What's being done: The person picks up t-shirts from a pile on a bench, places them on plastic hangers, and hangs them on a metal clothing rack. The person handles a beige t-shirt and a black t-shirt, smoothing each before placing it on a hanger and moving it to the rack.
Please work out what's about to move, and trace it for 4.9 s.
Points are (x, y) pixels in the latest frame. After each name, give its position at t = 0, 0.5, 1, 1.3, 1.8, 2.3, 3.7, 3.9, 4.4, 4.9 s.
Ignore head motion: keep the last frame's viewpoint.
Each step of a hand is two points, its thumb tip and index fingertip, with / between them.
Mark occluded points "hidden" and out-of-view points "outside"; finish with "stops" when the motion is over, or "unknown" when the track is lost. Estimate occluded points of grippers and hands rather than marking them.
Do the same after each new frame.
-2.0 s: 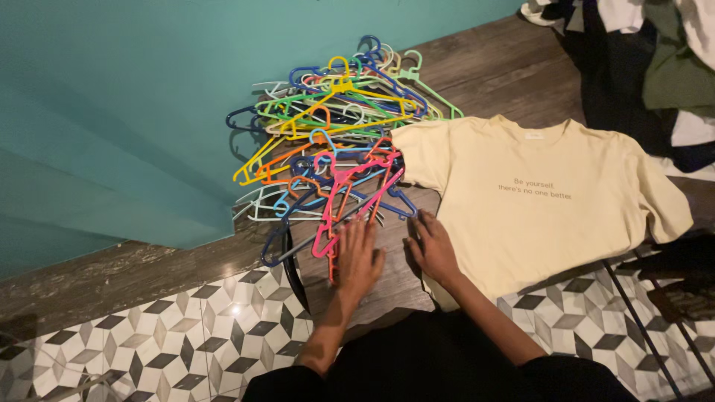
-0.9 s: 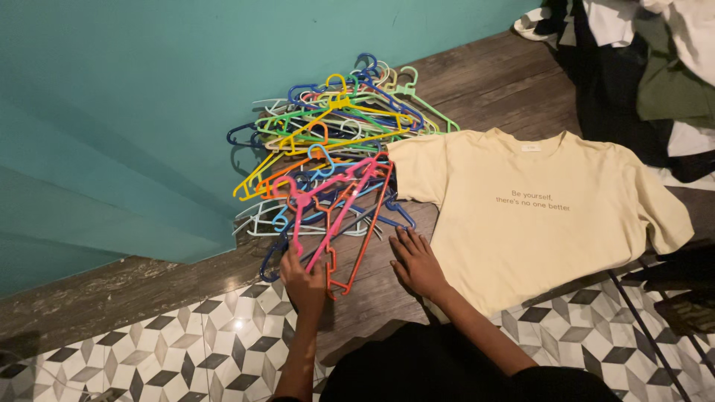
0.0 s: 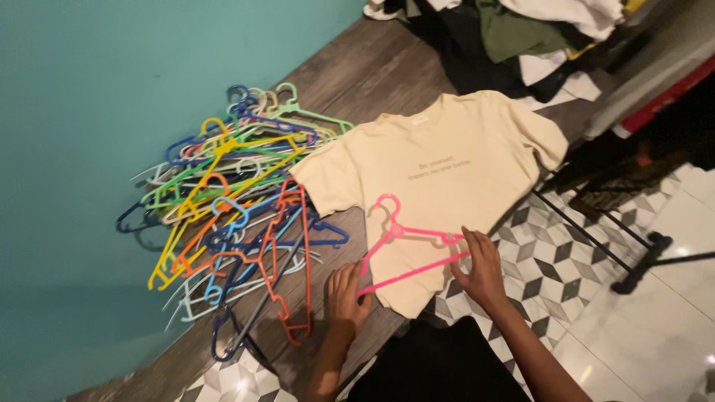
pink plastic hanger: (407, 251) (433, 224) (444, 165) (442, 161) (442, 167) (445, 200) (440, 143) (438, 140) (431, 135) (421, 134)
beige printed t-shirt: (436, 185) (436, 185) (436, 185) (436, 185) (444, 179) (434, 213) (438, 188) stops
left hand: (370, 290)/(359, 258) (393, 255)/(380, 225) (416, 198)/(393, 180) (417, 192)/(394, 176) (422, 196)/(394, 182) (421, 228)/(394, 211) (412, 174)/(401, 150) (409, 174)/(397, 153) (406, 171)/(392, 144) (392, 165)/(380, 144)
right hand: (453, 265)/(464, 229) (477, 249)/(489, 221) (486, 179)/(492, 149) (482, 172)/(484, 145) (481, 178)/(484, 150) (486, 215)/(491, 187) (480, 154)/(481, 127) (479, 152)/(479, 127) (474, 145)/(473, 112) (465, 145)/(462, 122)

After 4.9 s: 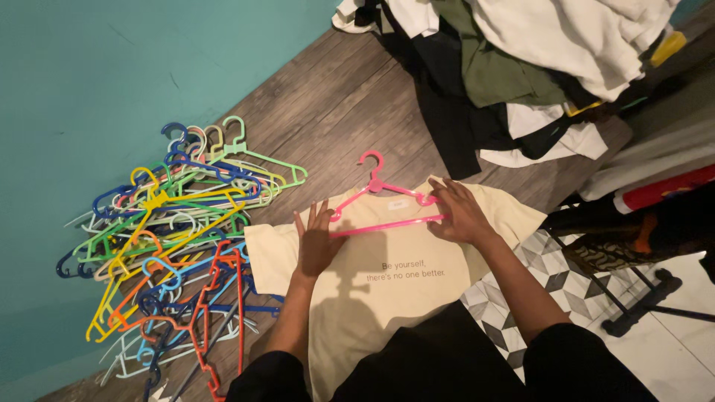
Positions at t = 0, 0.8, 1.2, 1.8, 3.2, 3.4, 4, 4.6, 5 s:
pink plastic hanger: (381, 207) (353, 202) (349, 204) (352, 204) (418, 203) (409, 201) (413, 192) (417, 195) (405, 199)
left hand: (347, 236)/(334, 213) (317, 238)/(301, 209) (312, 238)/(297, 208) (314, 237)/(300, 208) (383, 234)/(376, 200) (380, 234)/(368, 198) (354, 211)/(344, 212) (342, 206)/(338, 210) (343, 204)/(340, 207)
right hand: (431, 225)/(431, 195) (432, 219)/(435, 213) (424, 213)/(433, 210) (430, 210)/(432, 209) (418, 208)/(416, 186) (405, 203)/(399, 191) (420, 191)/(407, 180) (423, 195)/(413, 185) (409, 200)/(401, 192)

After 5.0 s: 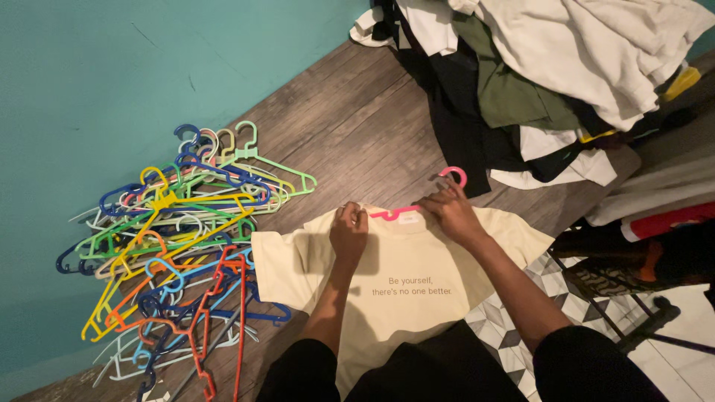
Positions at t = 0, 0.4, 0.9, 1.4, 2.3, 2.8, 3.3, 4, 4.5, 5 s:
pink plastic hanger: (425, 210) (403, 208) (401, 201) (406, 199) (426, 242) (433, 323) outside outside outside outside
beige printed t-shirt: (404, 290) (401, 292) (403, 288) (405, 287) (404, 336) outside outside outside outside outside
left hand: (362, 211)/(358, 213) (363, 214)/(360, 212) (369, 227)/(357, 209) (373, 225)/(354, 201) (359, 256)/(353, 247) (358, 335)/(350, 320) outside/(351, 381) outside/(426, 389) (477, 335)/(483, 314) (585, 391)/(579, 349)
right hand: (429, 211)/(421, 203) (385, 205)/(377, 197) (417, 197)/(420, 182) (442, 207)/(444, 194) (508, 254)/(511, 235) (525, 355)/(527, 331) outside outside outside outside

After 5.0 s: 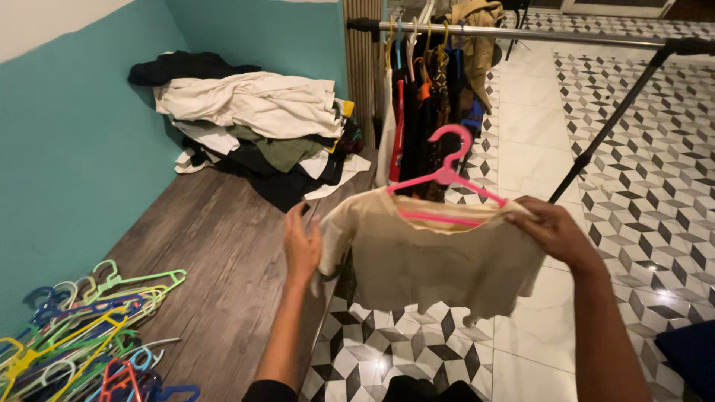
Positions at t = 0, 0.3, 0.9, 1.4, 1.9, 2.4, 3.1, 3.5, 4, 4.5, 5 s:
pink plastic hanger: (445, 195) (434, 198) (402, 182) (433, 191) (450, 200) (492, 198) (533, 194) (516, 219) (508, 235) (499, 202) (513, 131)
beige printed t-shirt: (433, 259) (428, 261) (419, 253) (422, 249) (444, 264) (468, 261) (495, 257) (485, 280) (481, 295) (476, 255) (490, 188)
left hand: (316, 217)/(303, 203) (379, 205)/(375, 199) (351, 193)/(346, 187) (376, 201)/(370, 196) (382, 216)/(377, 203) (378, 226)/(374, 213) (351, 237)/(347, 228) (396, 249)/(396, 244) (497, 317)/(494, 289) (487, 277)/(482, 255) (506, 201)/(490, 180)
right hand: (509, 218)/(503, 213) (495, 216)/(487, 211) (533, 223)/(529, 220) (494, 212)/(493, 194) (494, 217)/(488, 220) (543, 215)/(532, 213) (597, 227)/(587, 221) (569, 261)/(557, 262) (511, 280)/(503, 270) (493, 244)/(491, 237) (505, 175)/(501, 168)

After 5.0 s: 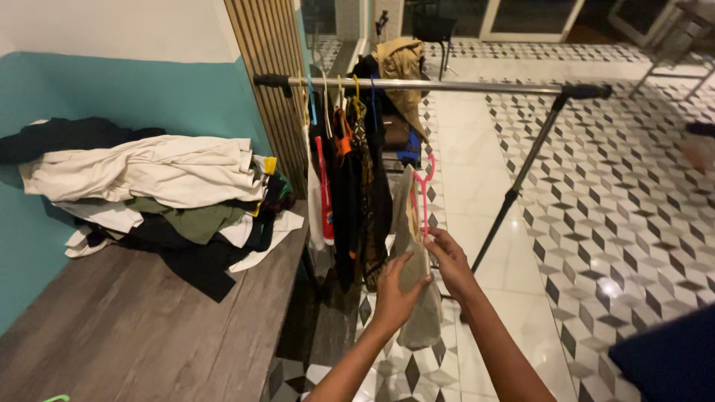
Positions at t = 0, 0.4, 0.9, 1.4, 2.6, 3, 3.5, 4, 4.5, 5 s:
pink plastic hanger: (423, 203) (415, 156) (402, 117) (389, 109) (384, 110) stops
beige printed t-shirt: (413, 259) (413, 214) (398, 183) (397, 188) (394, 186) (396, 186) (387, 192) (387, 199) (392, 209) (392, 209)
left hand: (429, 279)/(411, 252) (424, 227)/(398, 205) (408, 181)/(377, 160) (396, 163)/(368, 144) (387, 178)/(375, 168) (374, 182)/(367, 179) (371, 229)/(362, 221) (367, 284)/(366, 279) (332, 307)/(324, 299) (233, 369)/(217, 351)
right hand: (428, 241)/(424, 231) (418, 195)/(414, 186) (403, 155)/(400, 149) (392, 141)/(390, 135) (386, 161)/(392, 151) (399, 183)/(403, 169) (384, 235)/(388, 226) (377, 285)/(380, 281) (342, 301)/(341, 297) (265, 342)/(265, 325)

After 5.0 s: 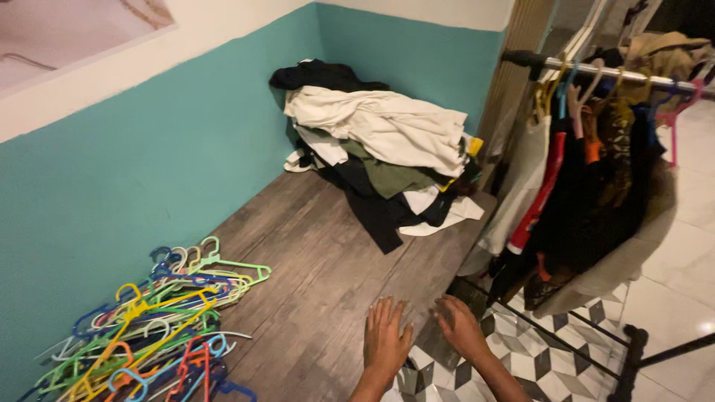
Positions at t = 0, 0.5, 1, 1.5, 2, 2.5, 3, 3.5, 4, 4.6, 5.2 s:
black t-shirt: (324, 76) (324, 76) (324, 76) (324, 76) (332, 78) (350, 78) (436, 57) (478, 58) (401, 207) (400, 284) (398, 309)
off-white garment: (382, 126) (382, 126) (382, 126) (382, 126) (382, 126) (393, 123) (384, 113) (364, 120) (367, 140) stops
left hand: (411, 324)/(401, 302) (381, 290)/(369, 267) (373, 187)/(360, 166) (378, 123)/(364, 98) (378, 126)/(364, 103) (376, 131)/(366, 113) (385, 116)/(365, 109) (378, 145)/(371, 134) (387, 202)/(396, 197) (370, 312)/(350, 301) (365, 348)/(349, 332)
right hand: (436, 315)/(439, 300) (403, 291)/(403, 275) (388, 185)/(388, 172) (379, 94)/(377, 81) (371, 90)/(377, 86) (393, 77)/(393, 78) (477, 49)/(489, 37) (512, 38)/(519, 25) (416, 146)/(413, 144) (400, 311)/(396, 281) (376, 353)/(381, 319)

